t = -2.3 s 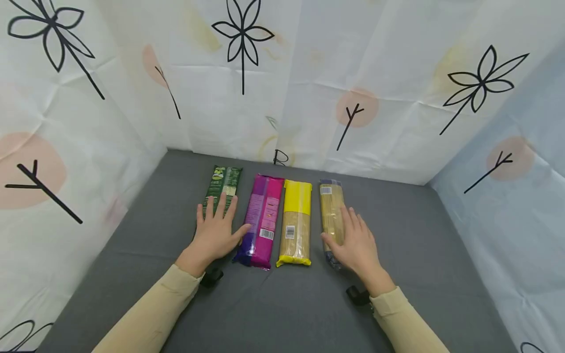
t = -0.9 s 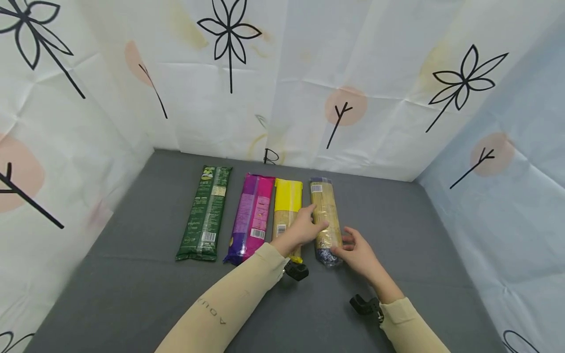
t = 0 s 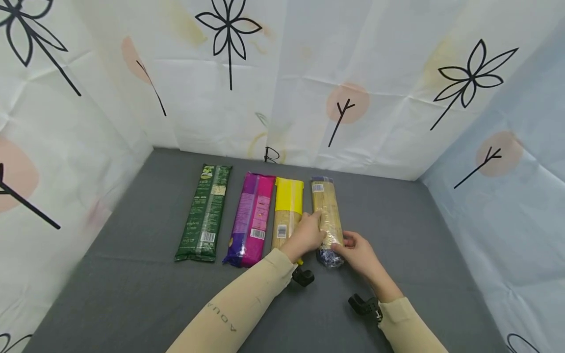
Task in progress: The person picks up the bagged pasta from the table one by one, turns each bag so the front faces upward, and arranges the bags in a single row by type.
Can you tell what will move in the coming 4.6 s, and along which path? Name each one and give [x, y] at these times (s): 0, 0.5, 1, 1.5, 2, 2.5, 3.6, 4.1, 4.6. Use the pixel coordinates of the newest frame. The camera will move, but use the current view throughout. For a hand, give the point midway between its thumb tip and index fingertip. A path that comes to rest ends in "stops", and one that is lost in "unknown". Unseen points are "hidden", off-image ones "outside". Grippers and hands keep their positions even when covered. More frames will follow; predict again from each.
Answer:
clear and navy spaghetti bag: [327, 220] [327, 220] [326, 219] [330, 218] [328, 214] [322, 212] [315, 214] [322, 215] [325, 216]
left hand: [322, 222] [321, 220] [322, 217] [324, 216] [323, 210] [319, 211] [313, 213] [318, 213] [320, 216]
right hand: [337, 240] [329, 241] [325, 237] [332, 236] [335, 233] [331, 236] [329, 241] stops

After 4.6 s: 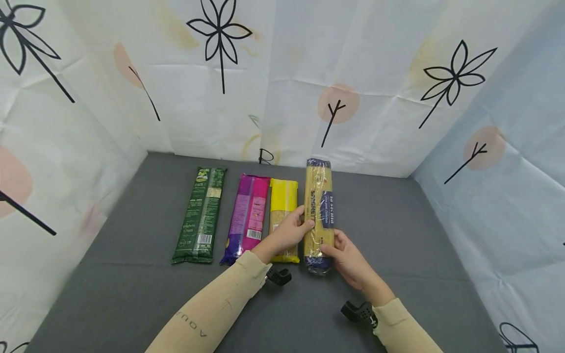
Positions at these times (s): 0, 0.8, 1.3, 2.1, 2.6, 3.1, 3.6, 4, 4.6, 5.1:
clear and navy spaghetti bag: [320, 214] [338, 208] [339, 211] stops
left hand: [314, 214] [331, 228] [335, 243] [308, 223] [277, 218] [280, 225] [281, 225] [278, 212] [282, 200] [276, 199]
right hand: [320, 239] [344, 226] [345, 224] [333, 220] [304, 229] [297, 233] [296, 236] [293, 239] stops

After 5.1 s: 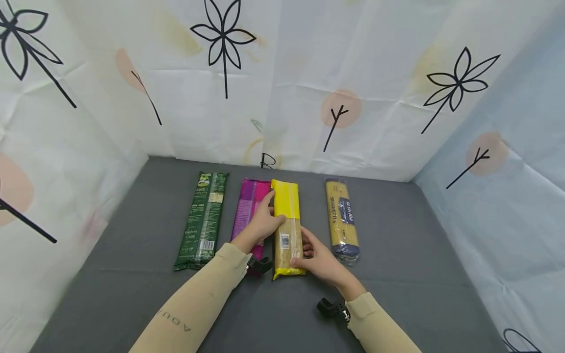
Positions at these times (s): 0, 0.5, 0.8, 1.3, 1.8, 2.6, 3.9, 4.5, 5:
yellow spaghetti bag: [288, 228] [294, 224] [297, 222] [299, 217] [301, 208] [289, 213] [284, 219] [287, 223] [301, 214]
left hand: [279, 204] [284, 199] [285, 197] [286, 198] [290, 194] [277, 196] [274, 193] [277, 200] [289, 212]
right hand: [292, 244] [296, 237] [299, 236] [303, 232] [308, 225] [302, 232] [300, 236] [297, 240] [310, 229]

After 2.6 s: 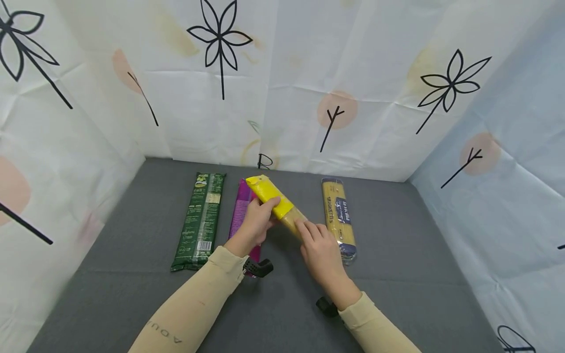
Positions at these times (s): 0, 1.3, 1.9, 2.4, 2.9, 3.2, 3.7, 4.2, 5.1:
yellow spaghetti bag: [286, 213] [281, 219] [284, 223] [298, 214] [313, 209] [314, 208] [310, 214] stops
left hand: [274, 196] [271, 193] [274, 200] [286, 212] [304, 229] [306, 231] [303, 237] [303, 236] [298, 238]
right hand: [299, 232] [297, 235] [294, 240] [306, 228] [320, 219] [321, 218] [315, 222] [316, 224] [316, 219]

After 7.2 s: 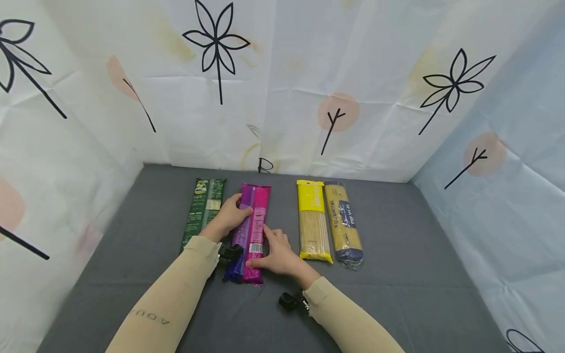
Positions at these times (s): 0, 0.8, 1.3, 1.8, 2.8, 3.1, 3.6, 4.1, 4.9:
pink and purple spaghetti bag: [250, 232] [247, 230] [254, 225] [259, 221] [256, 204] [253, 206] [256, 208] [257, 215] [261, 228]
left hand: [246, 202] [240, 194] [243, 190] [245, 194] [249, 185] [245, 189] [243, 192] [242, 193] [247, 196]
right hand: [253, 243] [252, 241] [258, 235] [265, 230] [264, 225] [260, 230] [261, 233] [266, 234] [273, 239]

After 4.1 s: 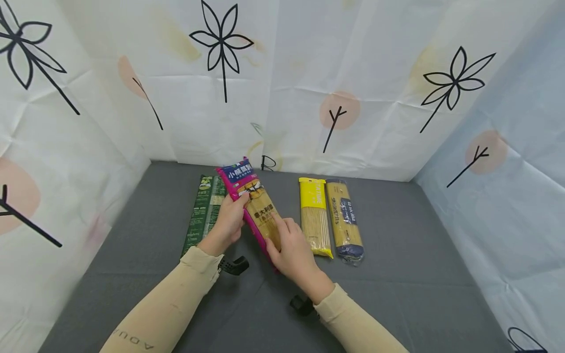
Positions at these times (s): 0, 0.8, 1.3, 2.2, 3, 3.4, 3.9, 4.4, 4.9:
pink and purple spaghetti bag: [259, 210] [262, 222] [271, 219] stops
left hand: [244, 188] [250, 192] [257, 194] [262, 217] [264, 223] stops
right hand: [267, 228] [274, 234] [280, 224] stops

